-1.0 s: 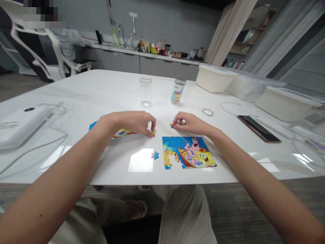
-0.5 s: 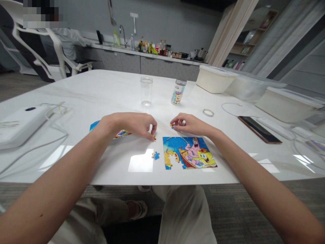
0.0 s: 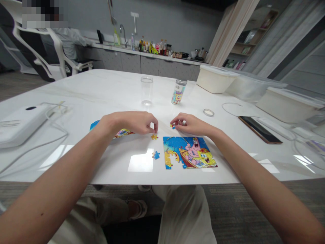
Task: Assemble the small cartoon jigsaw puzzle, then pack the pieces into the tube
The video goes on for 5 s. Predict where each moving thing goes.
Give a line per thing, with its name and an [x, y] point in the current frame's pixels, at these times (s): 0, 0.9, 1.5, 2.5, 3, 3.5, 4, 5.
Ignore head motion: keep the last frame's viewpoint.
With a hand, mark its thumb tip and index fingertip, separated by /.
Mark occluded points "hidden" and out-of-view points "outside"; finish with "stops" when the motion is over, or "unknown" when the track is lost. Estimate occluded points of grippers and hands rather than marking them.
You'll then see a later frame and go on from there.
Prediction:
yellow puzzle piece: [154, 137] [155, 137] [169, 135] [171, 151] [172, 157] stops
left hand: [152, 134]/[155, 134] [153, 140]/[154, 136] [170, 136]/[166, 135] [162, 171]/[169, 167] stops
right hand: [177, 127]/[171, 126] [175, 125]/[172, 127] [169, 134]/[171, 131] [174, 153]/[171, 153] [174, 155]/[169, 158] [172, 157]/[169, 157] stops

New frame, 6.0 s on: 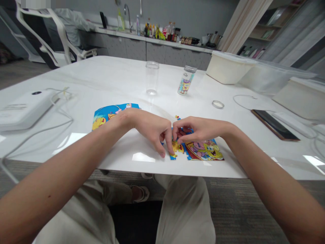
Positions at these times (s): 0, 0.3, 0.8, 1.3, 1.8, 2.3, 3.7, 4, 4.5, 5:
multicolored puzzle piece: [178, 117] [178, 117] [178, 117] [178, 117] [178, 117] [175, 116] [177, 165] [178, 166] [179, 163] [180, 166]
left hand: [164, 162]/[174, 157] [172, 137]/[172, 136] [176, 142]/[179, 136] [175, 147]/[180, 140] [160, 124]/[155, 130] [158, 141]/[156, 139] [167, 160]/[172, 156] [166, 160]/[173, 156] [167, 161]/[172, 156] [167, 162]/[173, 151]
right hand: [177, 145]/[176, 144] [178, 112]/[177, 117] [184, 107]/[183, 111] [185, 110]/[183, 112] [186, 112]/[183, 114] [176, 118]/[174, 117] [177, 156]/[181, 157] [179, 156]/[179, 157] [180, 155]/[178, 154] [184, 156]/[178, 155]

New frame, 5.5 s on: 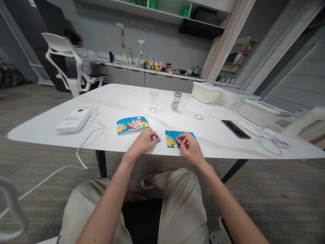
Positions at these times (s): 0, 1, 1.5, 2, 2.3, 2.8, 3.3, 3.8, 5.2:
blue puzzle piece: [159, 140] [174, 141] [177, 144] [175, 145] [177, 146] hidden hidden hidden hidden
left hand: [158, 140]/[159, 140] [179, 144]/[175, 141] [172, 149]/[173, 149] [171, 149]/[173, 150] [171, 149]/[173, 150] [171, 148]/[173, 150] [170, 147]/[172, 148] [154, 133]/[158, 131] [160, 136]/[160, 137]
right hand: [181, 141]/[178, 141] [175, 143]/[175, 143] [178, 143]/[175, 144] [176, 142]/[173, 143] [182, 148]/[176, 146] [180, 151]/[173, 148] [193, 139]/[189, 136] [201, 137]/[201, 131] [189, 137]/[184, 133]

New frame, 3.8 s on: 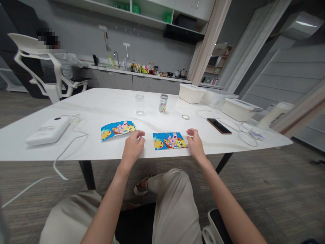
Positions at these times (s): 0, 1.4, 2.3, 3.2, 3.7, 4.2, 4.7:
left hand: [141, 138]/[145, 135] [147, 139]/[148, 141] [168, 140]/[165, 133] [165, 141]/[163, 133] [165, 140]/[162, 136] [152, 134]/[149, 131] [149, 143]/[153, 139]
right hand: [187, 137]/[187, 131] [176, 138]/[172, 135] [173, 134]/[171, 130] [168, 137]/[167, 131] stops

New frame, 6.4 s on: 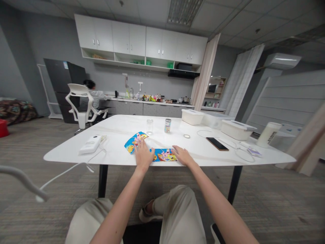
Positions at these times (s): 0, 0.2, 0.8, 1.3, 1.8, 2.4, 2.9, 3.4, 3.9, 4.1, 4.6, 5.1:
cartoon reference picture sheet: [136, 142] [149, 133] [163, 126] [159, 134] [159, 136] [160, 137] [161, 138] [161, 136] [159, 136] [158, 134] [155, 138] [154, 140]
left hand: [151, 148]/[144, 139] [156, 148]/[153, 136] [159, 139]/[161, 132] [156, 137]/[154, 135] [154, 137]/[152, 136] [155, 142]/[154, 137] [155, 139]/[154, 138] [155, 139]/[153, 138] [155, 139]/[153, 137] [152, 138]/[149, 136] [148, 140]/[146, 134] [159, 150]/[160, 145]
right hand: [172, 150]/[172, 147] [173, 149]/[173, 146] [169, 131]/[170, 131] [166, 138]/[167, 136] [165, 140]/[166, 139] [166, 140]/[166, 138] [166, 138]/[166, 136] [168, 135]/[169, 139] [166, 137]/[167, 142] [169, 132]/[169, 141] [165, 149]/[163, 147] [158, 159]/[158, 151]

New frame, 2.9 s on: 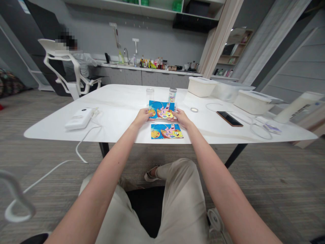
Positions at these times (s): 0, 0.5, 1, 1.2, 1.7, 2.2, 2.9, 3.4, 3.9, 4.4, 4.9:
cartoon reference picture sheet: [163, 111] [163, 109] [161, 109] [160, 107] [156, 112] [155, 114] [146, 112] [136, 111] [141, 113] [146, 105] [150, 102]
left hand: [156, 113]/[155, 111] [156, 113]/[154, 112] [156, 112]/[154, 110] [152, 111]/[148, 109] [148, 114]/[145, 107] [162, 125]/[163, 120] [152, 114]/[150, 116] [144, 106]/[144, 107] [145, 113]/[141, 107] [145, 101]/[140, 93] [146, 102]/[142, 99]
right hand: [170, 112]/[169, 109] [172, 108]/[173, 113] [169, 110]/[171, 116] [174, 104]/[173, 116] [168, 125]/[165, 122] [160, 136]/[160, 126] [155, 121]/[153, 116] [158, 104]/[158, 104] [154, 109]/[153, 107] [154, 105]/[154, 102] [158, 106]/[159, 102]

